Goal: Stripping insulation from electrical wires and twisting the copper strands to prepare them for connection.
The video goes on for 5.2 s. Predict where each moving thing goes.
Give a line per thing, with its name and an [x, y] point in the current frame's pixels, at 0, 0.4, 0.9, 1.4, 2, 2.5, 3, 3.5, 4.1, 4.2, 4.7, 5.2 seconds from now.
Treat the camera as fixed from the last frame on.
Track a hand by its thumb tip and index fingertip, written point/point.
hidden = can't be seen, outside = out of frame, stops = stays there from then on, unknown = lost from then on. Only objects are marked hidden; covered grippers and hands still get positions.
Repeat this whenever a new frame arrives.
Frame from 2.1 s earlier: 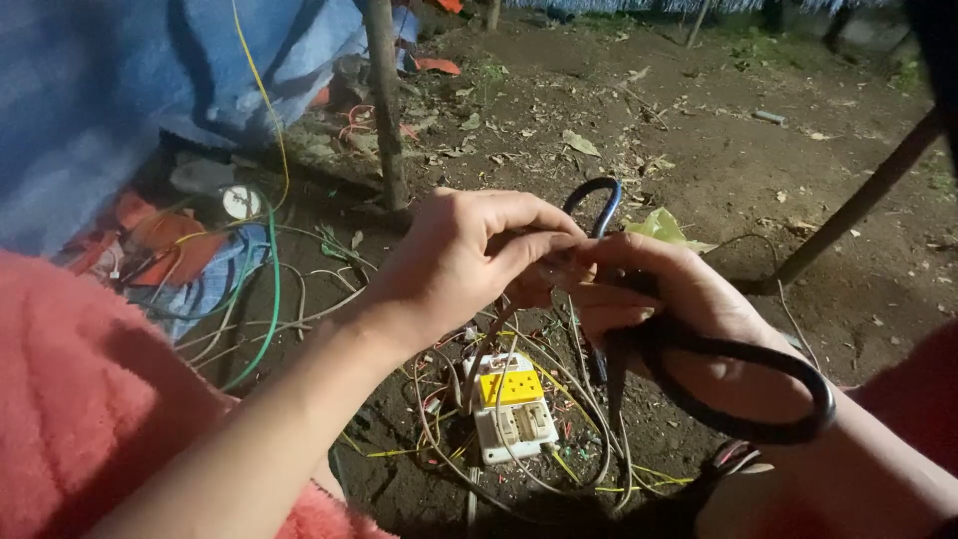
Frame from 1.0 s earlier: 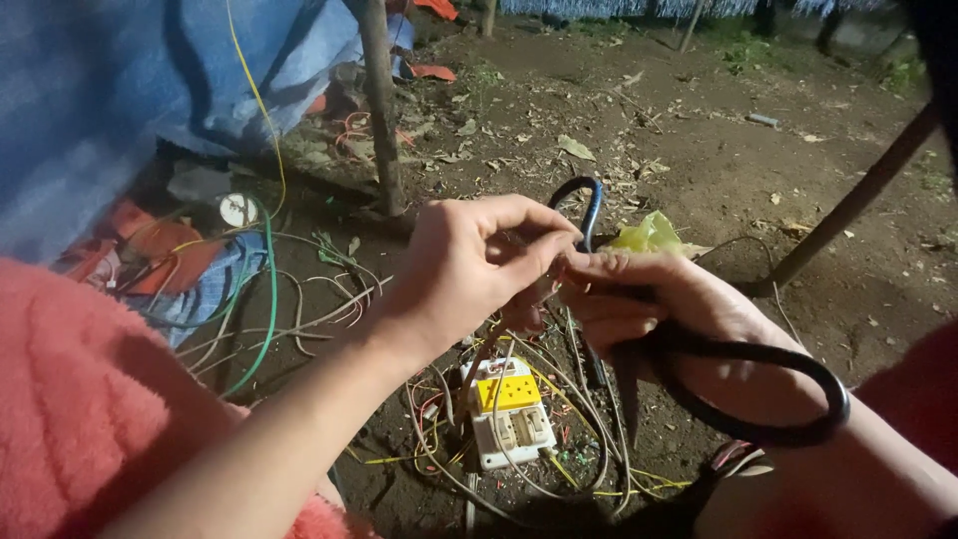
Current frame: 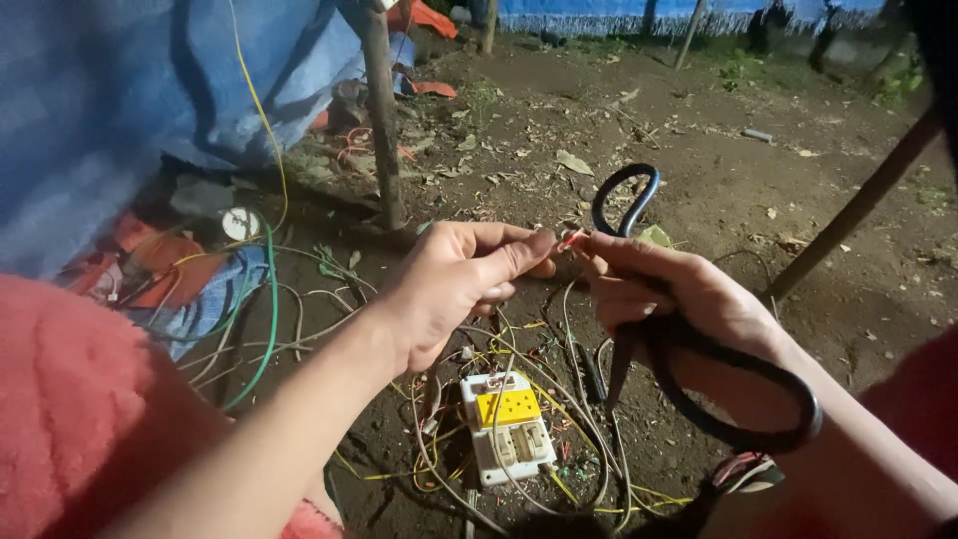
large black scissors: [653, 317] [660, 298] [646, 271] [608, 328] [612, 336] [612, 335] [613, 338] [620, 331] [624, 323] [621, 326] [600, 335] [594, 335]
grey electrical cable: [539, 258] [556, 267] [548, 273] [414, 337] [387, 348] [392, 353] [393, 368] [403, 372] [431, 338] [440, 338] [466, 356] [462, 362]
left hand: [543, 250]/[550, 259] [556, 264]/[563, 266] [539, 261]/[540, 267] [494, 236]/[503, 233] [492, 223]/[487, 239] [494, 211]/[504, 214] [497, 241]/[505, 230] [529, 221]/[506, 253] [513, 230]/[519, 215] [515, 210]/[521, 217] [496, 215]/[487, 240] [494, 199]/[489, 241]
right hand: [612, 239]/[583, 237] [610, 241]/[602, 271] [586, 272]/[585, 236] [563, 273]/[543, 184] [563, 286]/[528, 197] [560, 284]/[525, 189] [563, 286]/[522, 226] [574, 278]/[531, 236] [582, 260]/[529, 199] [571, 267]/[530, 198] [548, 278]/[537, 190] [545, 275]/[522, 206]

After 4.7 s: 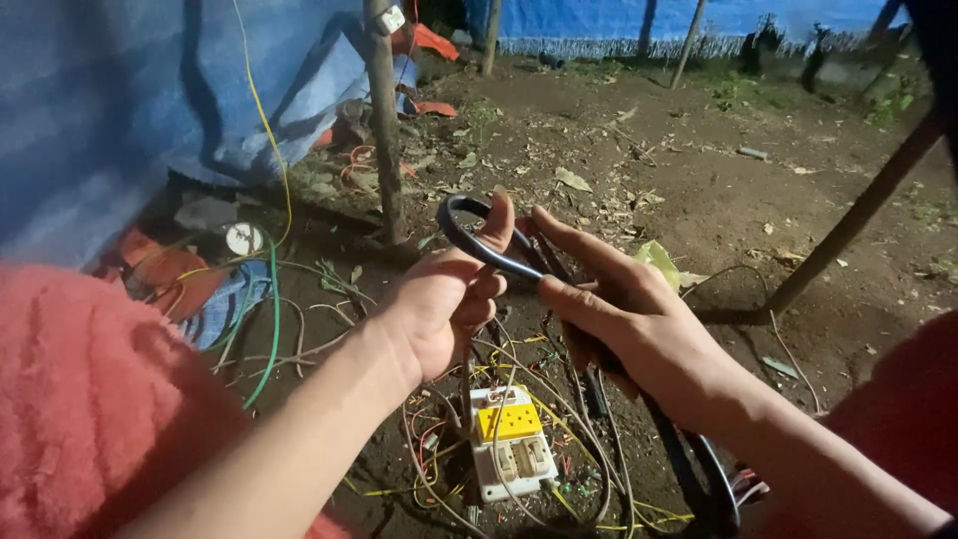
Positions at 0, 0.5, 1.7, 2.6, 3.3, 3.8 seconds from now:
large black scissors: [596, 344] [591, 345] [575, 345] [586, 334] [637, 269] [635, 321]
grey electrical cable: [467, 367] [463, 373] [451, 360] [442, 338] [459, 321] [435, 320]
left hand: [495, 230]/[487, 254] [493, 215]/[488, 255] [505, 224]/[507, 267] [485, 243]/[496, 232] [472, 244]/[487, 211] [500, 212]/[512, 202]
right hand: [545, 289]/[534, 206] [542, 287]/[519, 221] [541, 292]/[512, 238] [548, 269]/[519, 219] [634, 216]/[529, 190] [591, 256]/[527, 184]

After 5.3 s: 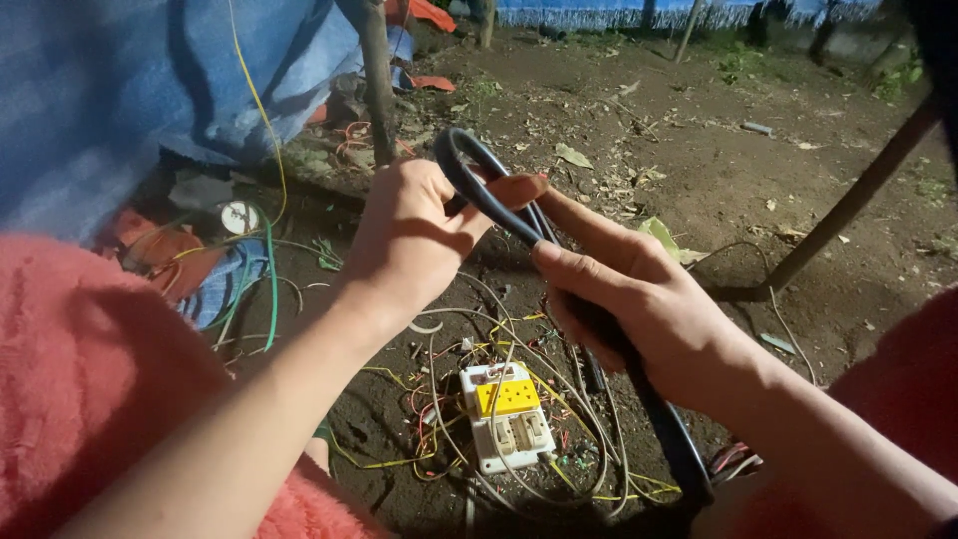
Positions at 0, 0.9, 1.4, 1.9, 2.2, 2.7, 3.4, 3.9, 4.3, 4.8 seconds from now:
large black scissors: [596, 319] [596, 323] [594, 323] [593, 322] [592, 323] [612, 314] [601, 320] [601, 315] [601, 310] [597, 357]
grey electrical cable: [419, 328] [435, 320] [445, 316] [447, 316] [450, 315] [433, 330] [435, 330] [453, 324] [363, 297] [376, 330]
left hand: [508, 192]/[480, 233] [533, 194]/[499, 230] [534, 193]/[502, 225] [534, 195]/[508, 227] [533, 191]/[494, 227] [537, 209]/[513, 240] [550, 222]/[543, 242] [549, 200]/[530, 237] [552, 194]/[540, 241] [542, 260]/[527, 295]
right hand: [547, 258]/[521, 178] [548, 260]/[518, 182] [546, 258]/[520, 179] [547, 256]/[520, 179] [547, 258]/[520, 173] [564, 245]/[519, 174] [552, 254]/[509, 215] [556, 249]/[525, 228] [564, 241]/[528, 221] [553, 296]/[519, 259]

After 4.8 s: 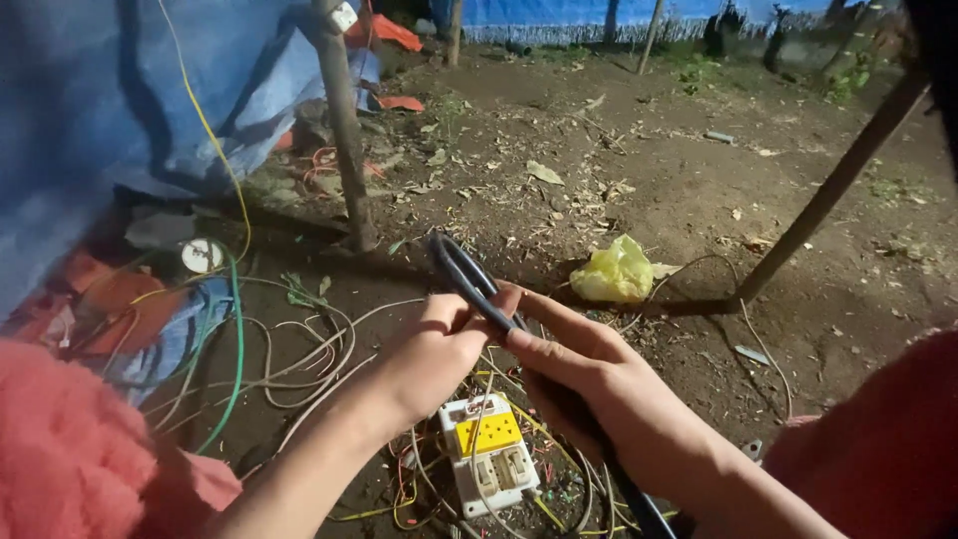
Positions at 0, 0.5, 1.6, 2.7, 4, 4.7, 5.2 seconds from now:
large black scissors: [566, 401] [563, 390] [621, 394] [594, 379] [587, 375] [595, 378] [598, 379]
grey electrical cable: [341, 382] [381, 353] [411, 323] [485, 365] [470, 339] [443, 393] [377, 337]
left hand: [509, 301]/[497, 333] [544, 302]/[536, 337] [587, 297]/[582, 295] [541, 282]/[536, 277] [503, 285]/[520, 286] [544, 276]/[524, 318] [546, 274]/[509, 316]
right hand: [519, 342]/[486, 300] [546, 346]/[530, 299] [599, 326]/[601, 237] [563, 314]/[545, 265] [546, 316]/[513, 256] [555, 329]/[515, 277] [554, 329]/[516, 308]

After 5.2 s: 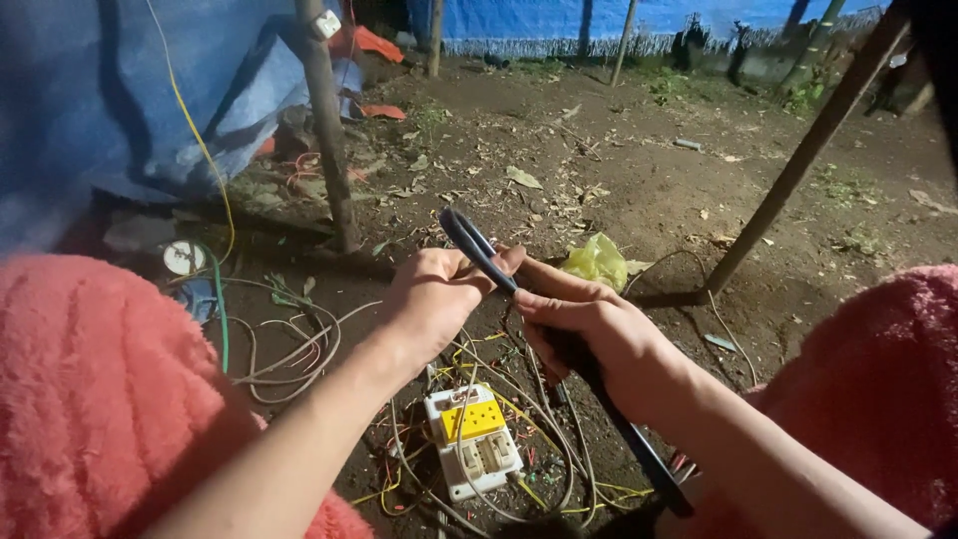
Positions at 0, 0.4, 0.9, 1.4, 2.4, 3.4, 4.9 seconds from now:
large black scissors: [569, 347] [568, 346] [609, 325] [601, 324] [594, 318] [599, 317] [619, 332]
grey electrical cable: [359, 317] [340, 365] [372, 340] [449, 354] [463, 368] [474, 376] [464, 374]
left hand: [520, 255]/[486, 296] [480, 282]/[482, 307] [518, 249]/[534, 288] [527, 269]/[536, 300] [527, 279]/[539, 308] [527, 300]/[544, 307] [519, 280]/[527, 250]
right hand: [528, 302]/[492, 285] [530, 300]/[499, 276] [576, 259]/[555, 271] [555, 272]/[559, 269] [554, 260]/[554, 262] [544, 273]/[580, 240] [553, 293]/[572, 286]

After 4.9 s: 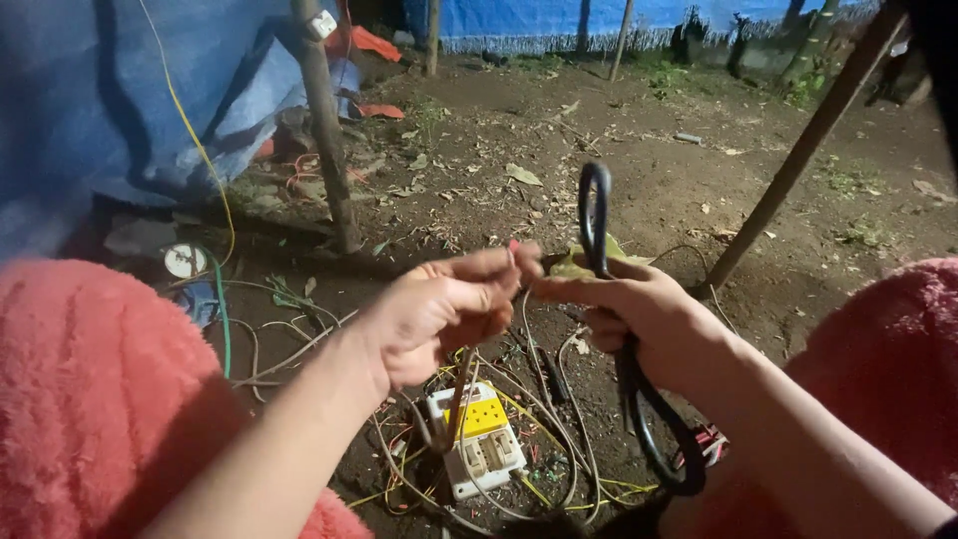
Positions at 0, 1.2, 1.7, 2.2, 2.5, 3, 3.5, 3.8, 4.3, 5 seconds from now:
large black scissors: [620, 329] [609, 324] [610, 318] [567, 340] [567, 341] [554, 343] stops
grey electrical cable: [463, 374] [417, 379] [404, 388] [412, 348] [415, 350] [415, 379] [415, 391] [415, 388] [418, 386] [432, 373]
left hand: [517, 278]/[525, 247] [513, 312]/[523, 301] [514, 287]/[511, 297] [468, 268]/[492, 259] [490, 257]/[504, 260] [495, 261]/[477, 257] [498, 247]/[489, 271] [493, 259]/[493, 262] [499, 253]/[494, 258] [500, 256]/[505, 246]
right hand: [552, 290]/[571, 283] [544, 290]/[548, 265] [545, 275]/[550, 245] [524, 284]/[512, 220] [524, 286]/[512, 210] [515, 290]/[509, 214] [505, 289]/[496, 230] [515, 286]/[504, 228] [509, 288]/[492, 233] [517, 283]/[510, 216]

